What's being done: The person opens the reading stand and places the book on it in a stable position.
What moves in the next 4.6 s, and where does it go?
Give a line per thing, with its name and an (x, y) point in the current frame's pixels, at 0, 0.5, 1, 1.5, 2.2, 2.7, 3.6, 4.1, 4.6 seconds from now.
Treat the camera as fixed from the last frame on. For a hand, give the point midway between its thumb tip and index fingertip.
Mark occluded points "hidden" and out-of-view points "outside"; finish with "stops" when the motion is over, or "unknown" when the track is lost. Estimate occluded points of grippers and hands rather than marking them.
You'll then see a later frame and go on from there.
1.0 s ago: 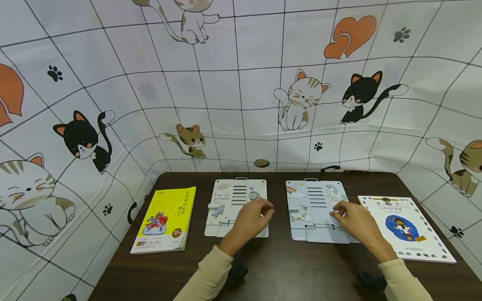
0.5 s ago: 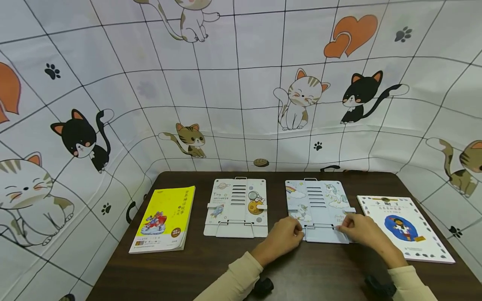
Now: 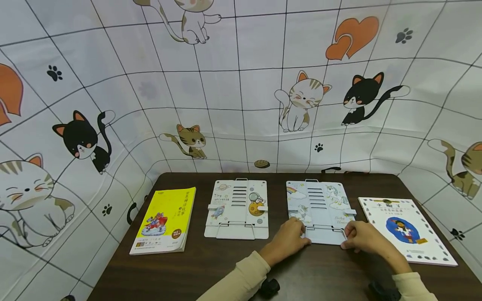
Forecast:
light blue unicorn reading stand: (320, 212) (320, 211) (320, 212) (320, 212) (319, 212) (319, 207) (316, 199) (316, 199) (312, 201)
left hand: (304, 236) (302, 236) (303, 237) (289, 204) (286, 199) (285, 194) (283, 185) (283, 183) (283, 176)
right hand: (340, 240) (339, 240) (338, 239) (346, 206) (345, 201) (346, 198) (345, 195) (346, 199) (337, 214)

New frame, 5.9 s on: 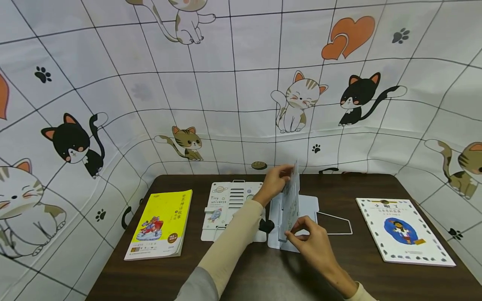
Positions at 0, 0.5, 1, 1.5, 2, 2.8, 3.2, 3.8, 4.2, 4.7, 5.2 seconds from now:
light blue unicorn reading stand: (291, 210) (291, 210) (290, 208) (292, 207) (291, 207) (303, 199) (307, 195) stops
left hand: (288, 171) (282, 190) (291, 216) (290, 218) (289, 220) (277, 196) (277, 183) stops
right hand: (286, 231) (285, 231) (287, 229) (297, 172) (288, 166) (322, 165) (334, 171) (339, 174) (323, 201) (313, 266) (314, 263)

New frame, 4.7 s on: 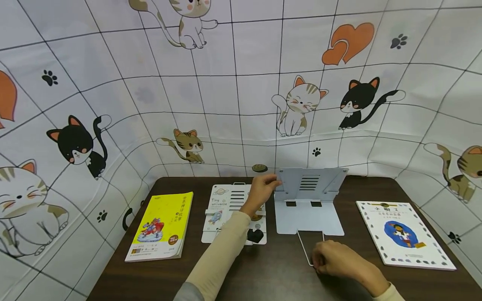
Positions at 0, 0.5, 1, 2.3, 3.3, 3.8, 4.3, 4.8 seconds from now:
left hand: (279, 182) (279, 182) (280, 183) (280, 182) (280, 190) stops
right hand: (314, 269) (314, 266) (312, 259) (316, 219) (314, 214) (318, 211) (349, 189) (348, 187)

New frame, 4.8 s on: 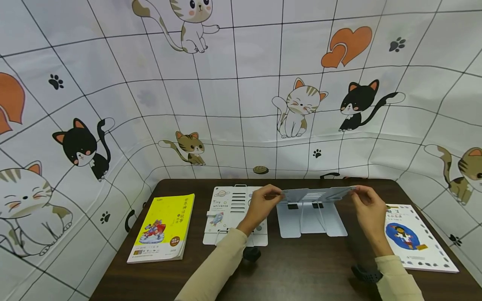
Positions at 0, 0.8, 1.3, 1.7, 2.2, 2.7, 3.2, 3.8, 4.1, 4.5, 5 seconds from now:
left hand: (281, 195) (299, 218) (312, 220) (323, 223) (319, 219) (300, 197) (287, 177) (292, 176) (293, 176) (287, 176) (282, 182)
right hand: (349, 189) (327, 171) (311, 165) (298, 167) (305, 167) (323, 186) (333, 209) (319, 220) (319, 218) (328, 216) (342, 196)

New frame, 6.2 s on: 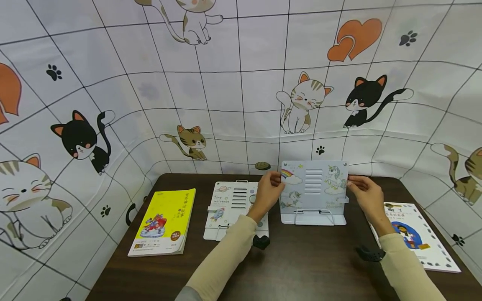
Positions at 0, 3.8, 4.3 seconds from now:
white book with blue circle picture: (407, 236) (375, 225) (361, 204)
left hand: (280, 179) (343, 223) (327, 201)
right hand: (347, 180) (400, 226) (387, 204)

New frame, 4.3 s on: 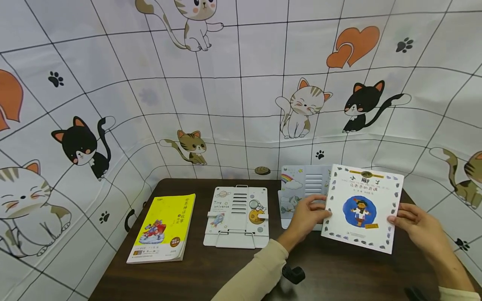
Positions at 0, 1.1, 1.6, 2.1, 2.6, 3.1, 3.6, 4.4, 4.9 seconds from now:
white book with blue circle picture: (361, 208) (326, 174) (319, 172) (319, 177) (315, 187) (315, 192) stops
left hand: (328, 205) (295, 177) (291, 175) (290, 180) (287, 188) (286, 191) (285, 191) (265, 192) (244, 196)
right hand: (387, 208) (348, 173) (341, 171) (339, 177) (337, 185) (337, 189) (337, 189) (338, 188) (300, 198)

